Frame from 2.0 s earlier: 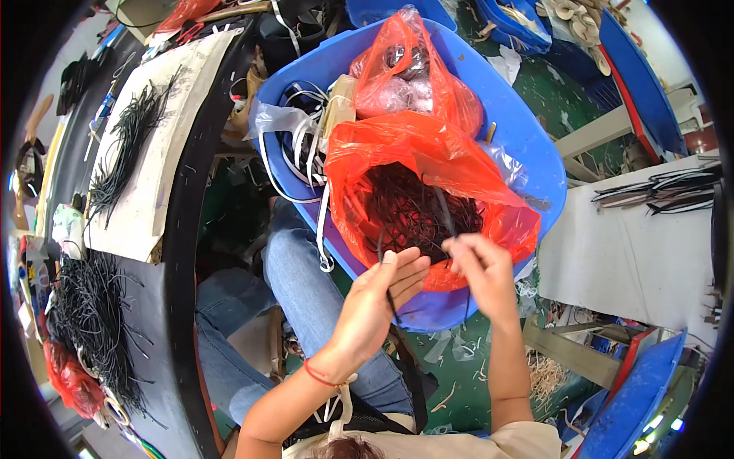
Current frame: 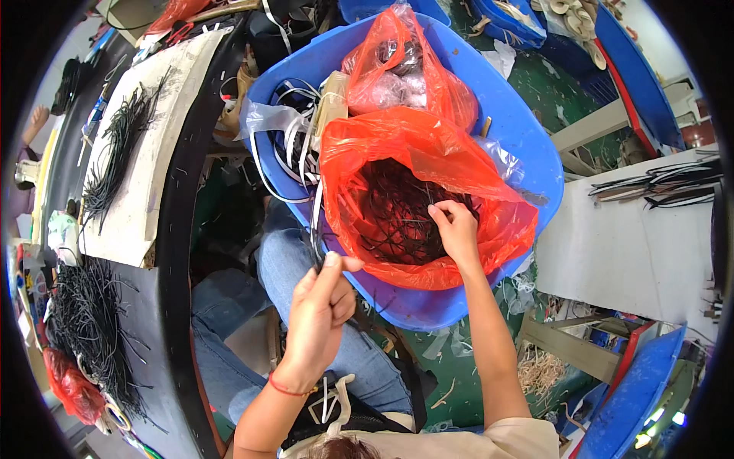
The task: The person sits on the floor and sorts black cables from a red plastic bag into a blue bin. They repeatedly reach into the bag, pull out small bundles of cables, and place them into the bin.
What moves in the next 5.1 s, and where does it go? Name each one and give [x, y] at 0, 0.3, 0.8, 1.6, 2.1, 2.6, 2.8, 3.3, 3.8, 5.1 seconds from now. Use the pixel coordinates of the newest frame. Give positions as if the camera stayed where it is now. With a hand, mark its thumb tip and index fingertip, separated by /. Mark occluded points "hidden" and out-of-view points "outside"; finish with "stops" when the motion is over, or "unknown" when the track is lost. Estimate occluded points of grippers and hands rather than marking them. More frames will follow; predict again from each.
bundle of black cords: [325, 275] [382, 258] [281, 271] [396, 261] [299, 268] [374, 263] [363, 268] [246, 286] [367, 261] [361, 249]
left hand: [332, 255]/[356, 266] [403, 240]/[410, 247] [267, 233]/[296, 270] [409, 247]/[425, 261] [296, 236]/[321, 257] [373, 234]/[395, 237] [362, 241]/[381, 249] [225, 257]/[252, 272] [366, 238]/[392, 238] [372, 223]/[399, 224]
right hand: [430, 211]/[434, 212] [416, 257]/[419, 249] [436, 207]/[438, 202] [415, 277]/[415, 269] [419, 197]/[421, 192] [425, 249]/[425, 246] [400, 301]/[401, 297] [424, 192]/[426, 187] [422, 256]/[432, 258] [467, 203]/[464, 200]

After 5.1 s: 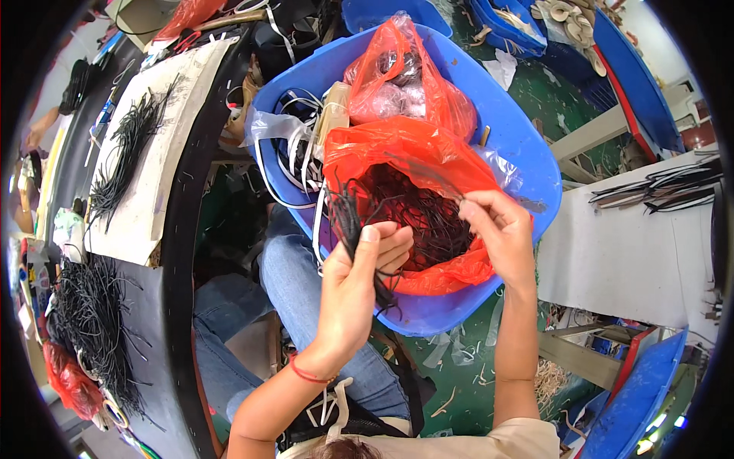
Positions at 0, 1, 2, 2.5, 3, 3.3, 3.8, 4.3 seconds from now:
bundle of black cords: [358, 252] [237, 270] [205, 160] [129, 140] hidden hidden hidden hidden
left hand: [368, 227]/[395, 229] [211, 226]/[239, 240] [214, 150]/[238, 174] [128, 131]/[124, 134] [204, 182]/[206, 166] [390, 228]/[387, 216] [382, 245]/[386, 242] [384, 247]/[387, 243]
right hand: [462, 209]/[459, 206] [399, 221]/[406, 223] [435, 163]/[426, 151] [431, 211]/[431, 210] [438, 209]/[438, 206] [418, 215]/[418, 215] [418, 205]/[419, 202] [410, 201]/[412, 200]

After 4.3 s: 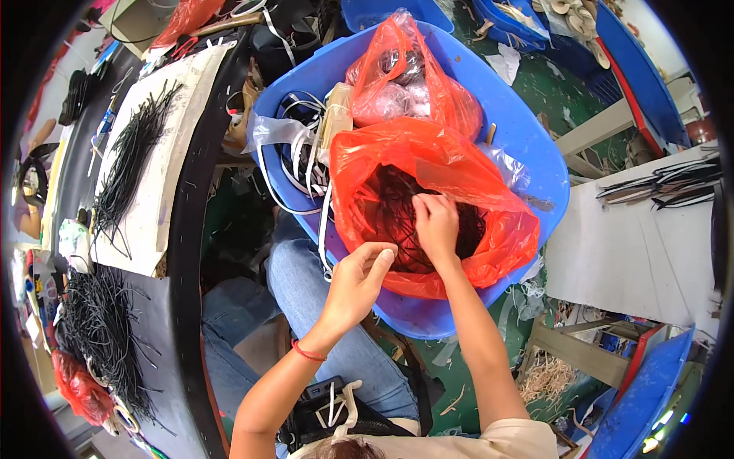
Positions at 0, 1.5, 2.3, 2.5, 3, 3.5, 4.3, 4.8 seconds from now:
small bundle of black cords: hidden [379, 280] [273, 291] [295, 294] [386, 259] [70, 228] hidden hidden
left hand: [388, 252]/[392, 247] [379, 246]/[402, 252] [258, 258]/[279, 269] [290, 258]/[313, 266] [381, 246]/[402, 246] [52, 181]/[73, 179] [104, 162]/[103, 162] [394, 237]/[412, 247]
right hand: [413, 202]/[415, 202] [390, 311]/[398, 308] [387, 195]/[393, 198] [420, 199]/[426, 204] [402, 277]/[402, 268] [382, 294]/[382, 287] [403, 218]/[408, 218] [408, 280]/[412, 282]

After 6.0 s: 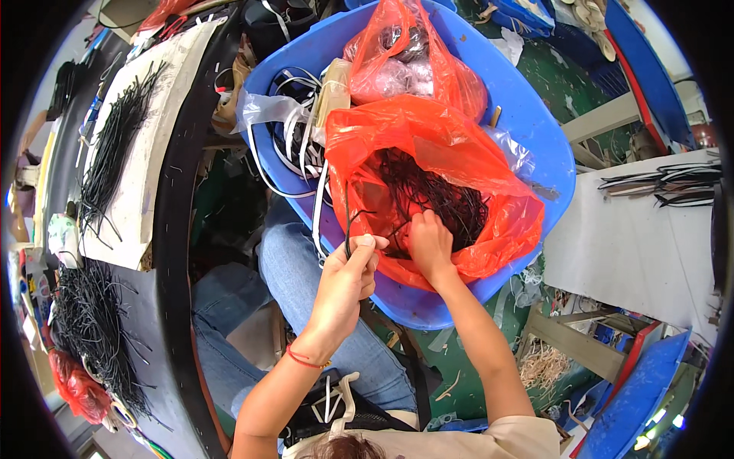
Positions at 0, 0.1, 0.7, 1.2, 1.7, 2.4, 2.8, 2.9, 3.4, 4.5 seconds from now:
bundle of black cords: [351, 255] [353, 256] [215, 254] [364, 238] [246, 258] [303, 266] [383, 245] [354, 245] [223, 273] [240, 282]
left hand: [368, 236]/[385, 244] [369, 237]/[388, 244] [213, 226]/[239, 233] [378, 226]/[393, 216] [240, 224]/[274, 231] [307, 231]/[336, 242] [391, 232]/[401, 238] [344, 230]/[359, 243] [207, 235]/[240, 247] [231, 252]/[257, 268]
right hand: [417, 224]/[419, 227] [425, 223]/[426, 224] [413, 230]/[417, 233] [439, 210]/[438, 203] [432, 198]/[438, 198] [454, 193]/[453, 193] [407, 251]/[406, 245] [393, 268]/[392, 260] [446, 189]/[451, 190] [457, 198]/[461, 198]

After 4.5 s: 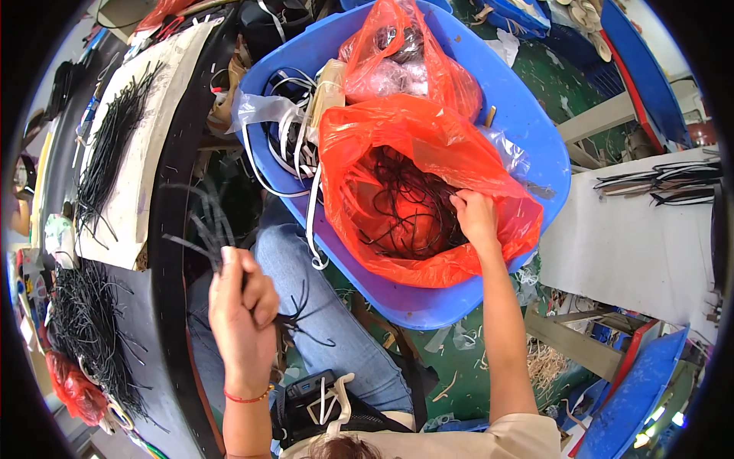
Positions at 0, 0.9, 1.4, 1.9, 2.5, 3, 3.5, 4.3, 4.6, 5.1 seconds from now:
bundle of black cords: [235, 281] [245, 284] [308, 290] [332, 276] [217, 285] [350, 279] [301, 275] [316, 288] [318, 290] [349, 279]
left hand: [227, 250]/[253, 267] [235, 248]/[260, 265] [305, 258]/[334, 273] [347, 251]/[369, 258] [191, 255]/[227, 264] [369, 254]/[380, 268] [300, 247]/[325, 275] [329, 256]/[352, 267] [331, 264]/[354, 274] [364, 261]/[387, 266]
right hand: [453, 199]/[458, 199] [458, 183]/[460, 182] [431, 205]/[438, 208] [441, 208]/[442, 211] [420, 234]/[422, 235] [419, 235]/[422, 233] [376, 289]/[383, 284] [453, 206]/[452, 205] [435, 204]/[442, 208] [470, 212]/[472, 212]

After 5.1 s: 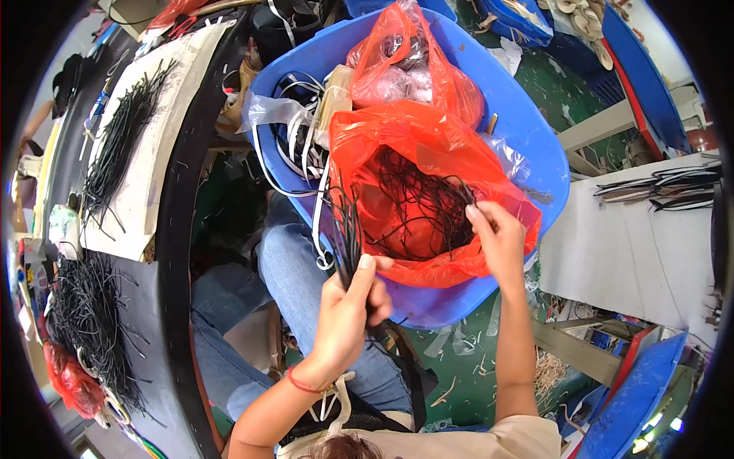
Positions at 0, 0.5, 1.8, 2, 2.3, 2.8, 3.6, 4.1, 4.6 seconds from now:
bundle of black cords: [352, 275] [326, 286] hidden [93, 102] [113, 135] hidden hidden hidden hidden
thin bundle of black cords: hidden hidden hidden hidden hidden hidden [306, 228] [351, 243] [325, 248]
left hand: [366, 258]/[388, 264] [329, 252]/[352, 263] unknown
right hand: [470, 214]/[471, 214] [397, 296]/[396, 293] [397, 270]/[396, 265] [435, 242]/[434, 240] [443, 193]/[446, 192] [454, 211]/[455, 209] [420, 225]/[421, 218] [458, 201]/[462, 201] [411, 254]/[414, 241]

